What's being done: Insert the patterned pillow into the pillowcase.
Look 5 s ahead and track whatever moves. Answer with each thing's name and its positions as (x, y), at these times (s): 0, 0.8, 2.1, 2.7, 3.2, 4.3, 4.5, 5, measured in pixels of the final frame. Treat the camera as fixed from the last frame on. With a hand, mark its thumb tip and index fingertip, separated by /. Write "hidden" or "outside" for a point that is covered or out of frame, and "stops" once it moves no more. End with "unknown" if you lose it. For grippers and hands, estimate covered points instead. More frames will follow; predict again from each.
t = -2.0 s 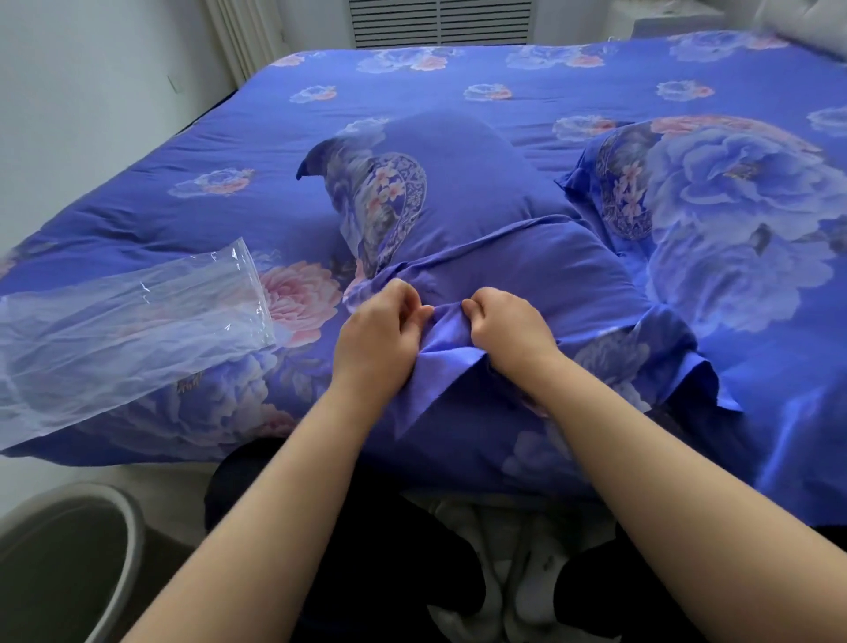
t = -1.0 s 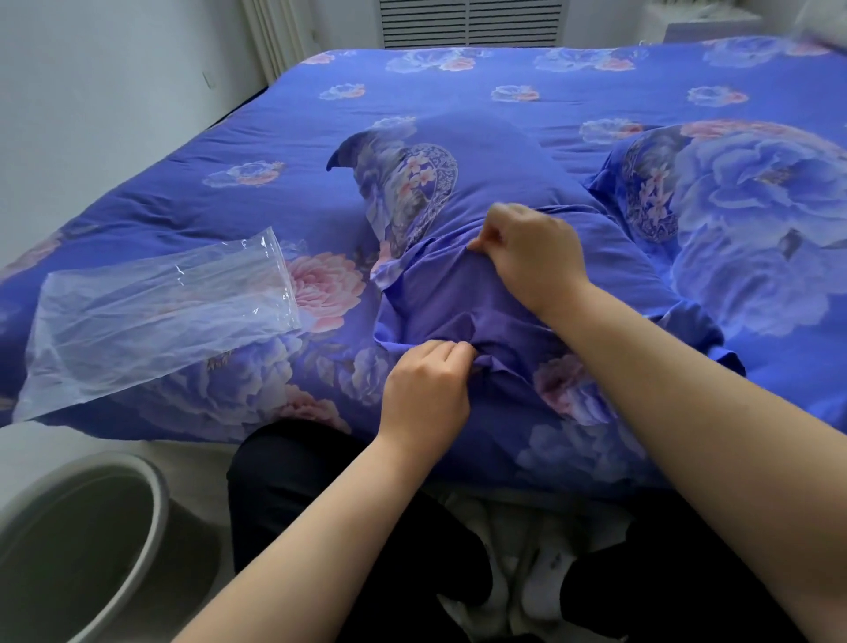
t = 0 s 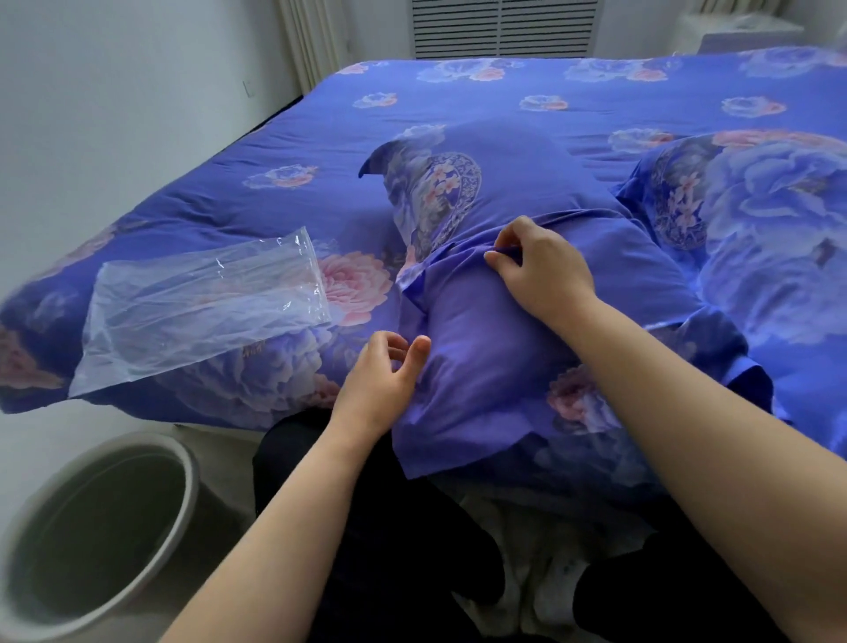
pillow in purple floral pillowcase: (529, 252) (493, 250) (504, 255) (498, 253) (509, 257) stops
left hand: (433, 334)/(416, 352) (474, 300)/(479, 281) (582, 287)/(566, 292) (582, 311)/(567, 313) (633, 366)/(608, 362) (621, 364)/(604, 347) (618, 370)/(605, 359) (601, 372)/(606, 384)
right hand: (489, 251)/(501, 244) (653, 322)/(651, 326) (651, 316)/(660, 324) (591, 357)/(599, 364) (621, 361)/(638, 359) (617, 328)/(610, 315) (609, 323)/(610, 313) (604, 316)/(614, 317)

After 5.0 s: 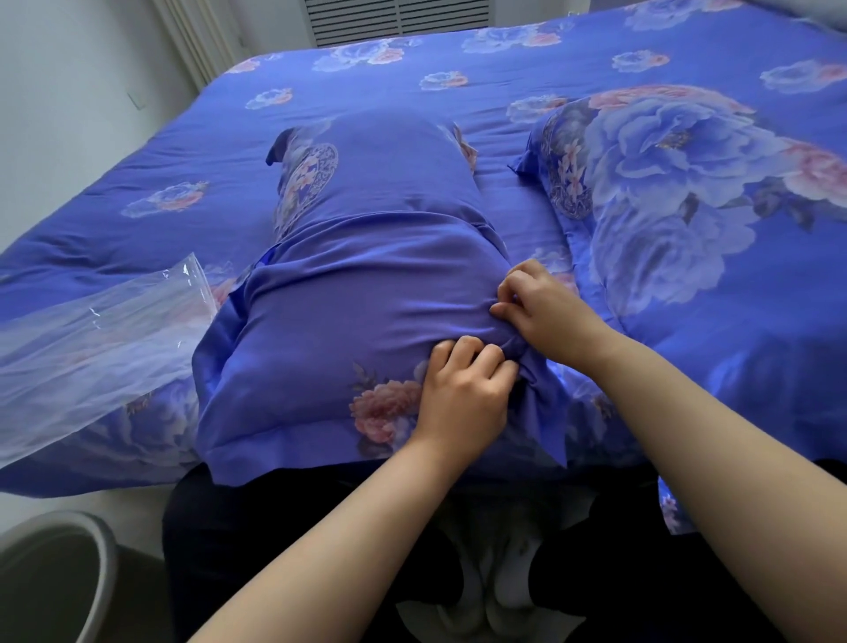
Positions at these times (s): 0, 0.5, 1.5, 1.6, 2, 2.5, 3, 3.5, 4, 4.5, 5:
pillow in purple floral pillowcase: (381, 259) (378, 261) (392, 262) (406, 270) (414, 280) (413, 259) (402, 272) (414, 265) (416, 263) (422, 258) (413, 249)
left hand: (493, 366)/(499, 378) (487, 364)/(486, 378) (378, 257)/(370, 268) (368, 264)/(358, 269) (390, 287)/(371, 277) (363, 231)/(344, 245) (293, 269)/(282, 283) (294, 274)/(301, 283) (357, 232)/(365, 221) (352, 243)/(354, 229) (310, 225)/(304, 227)
right hand: (493, 306)/(503, 305) (474, 273)/(484, 271) (454, 246)/(467, 266) (451, 247)/(487, 277) (434, 296)/(444, 257) (447, 222)/(473, 231) (480, 272)/(472, 260) (502, 221)/(505, 214) (434, 256)/(435, 248) (485, 217)/(497, 213) (505, 211)/(516, 215)

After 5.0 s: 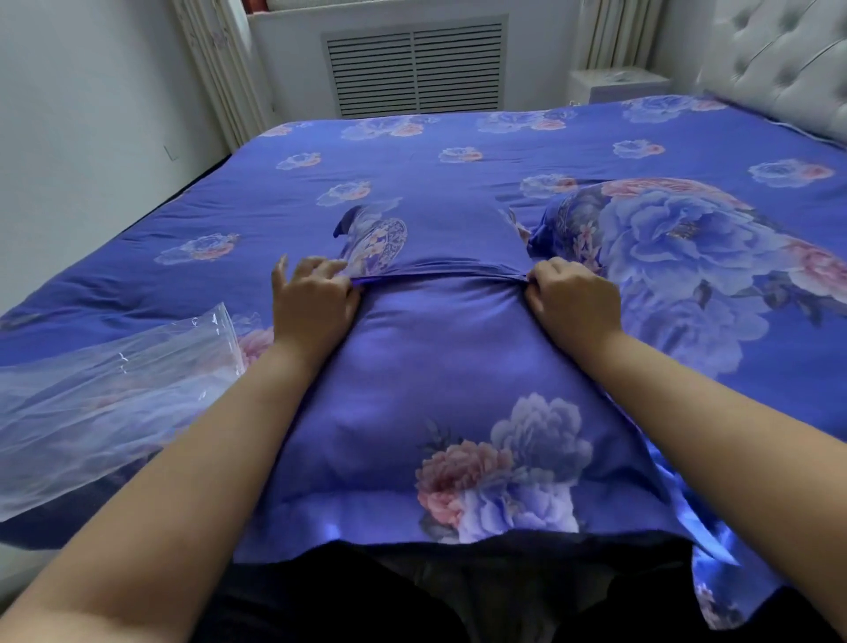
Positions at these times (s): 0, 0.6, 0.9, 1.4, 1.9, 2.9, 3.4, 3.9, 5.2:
pillow in purple floral pillowcase: (447, 318) (450, 329) (443, 333) (445, 330) (445, 323) (441, 326) (441, 324) (435, 335) (450, 346)
left hand: (352, 291)/(344, 291) (445, 311)/(446, 300) (349, 323)/(356, 321) (334, 316)/(334, 324) (346, 286)/(353, 287) (366, 291)/(365, 290) (367, 300)/(367, 292) (395, 276)/(393, 271) (351, 336)/(345, 340)
right hand: (535, 289)/(544, 293) (491, 293)/(497, 292) (541, 300)/(529, 294) (555, 317)/(553, 327) (533, 274)/(527, 277) (524, 273)/(510, 284) (512, 274)/(502, 231) (419, 276)/(443, 256) (584, 330)/(589, 316)

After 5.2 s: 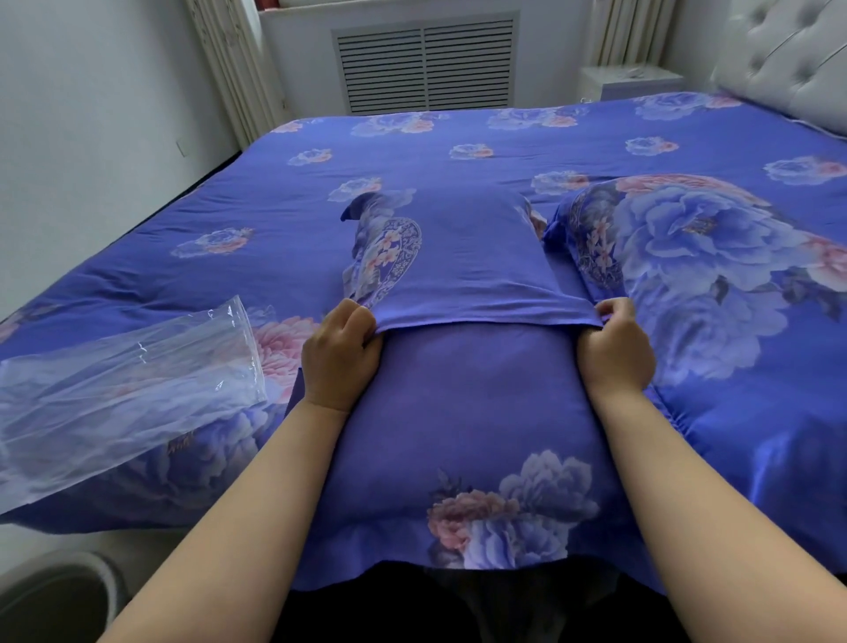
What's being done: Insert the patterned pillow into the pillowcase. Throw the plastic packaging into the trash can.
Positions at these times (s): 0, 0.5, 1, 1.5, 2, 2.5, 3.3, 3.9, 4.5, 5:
pillow in purple floral pillowcase: (466, 338) (470, 334) (470, 348) (446, 347) (451, 344) (423, 331) (466, 295) (490, 312) (530, 322) (288, 382)
left hand: (369, 327)/(364, 330) (418, 277)/(422, 274) (432, 330)/(431, 331) (349, 345)/(332, 364) (400, 333)/(365, 324) (353, 299)/(338, 323) (467, 308)/(459, 267) (445, 348)/(400, 323) (427, 368)/(420, 341) (235, 422)/(232, 416)
right hand: (600, 324)/(605, 310) (509, 312)/(527, 295) (496, 335)/(489, 287) (486, 320)/(471, 304) (458, 321)/(504, 287) (502, 277)/(541, 285) (494, 215)/(509, 200) (553, 289)/(580, 307) (477, 331)/(510, 279) (279, 395)/(281, 381)

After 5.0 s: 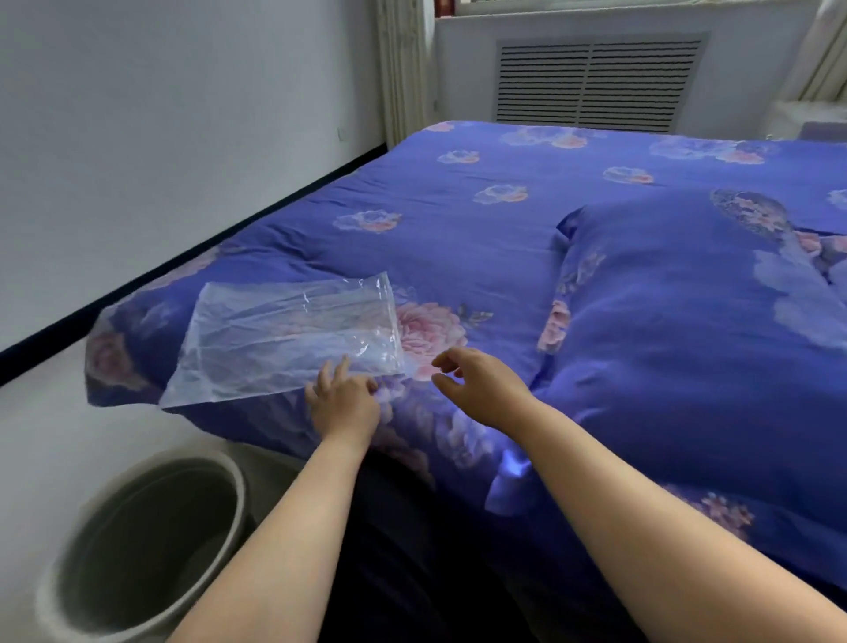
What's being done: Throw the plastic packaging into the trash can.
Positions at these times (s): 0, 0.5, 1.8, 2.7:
clear plastic packaging bag: (291, 338) (208, 370) (304, 426) (87, 460)
left hand: (377, 386)/(374, 379) (267, 444)/(229, 432) (256, 439)/(152, 417) (15, 427)/(8, 426)
right hand: (434, 373)/(433, 361) (377, 392)/(374, 388) (313, 416)/(310, 412) (242, 436)/(249, 404)

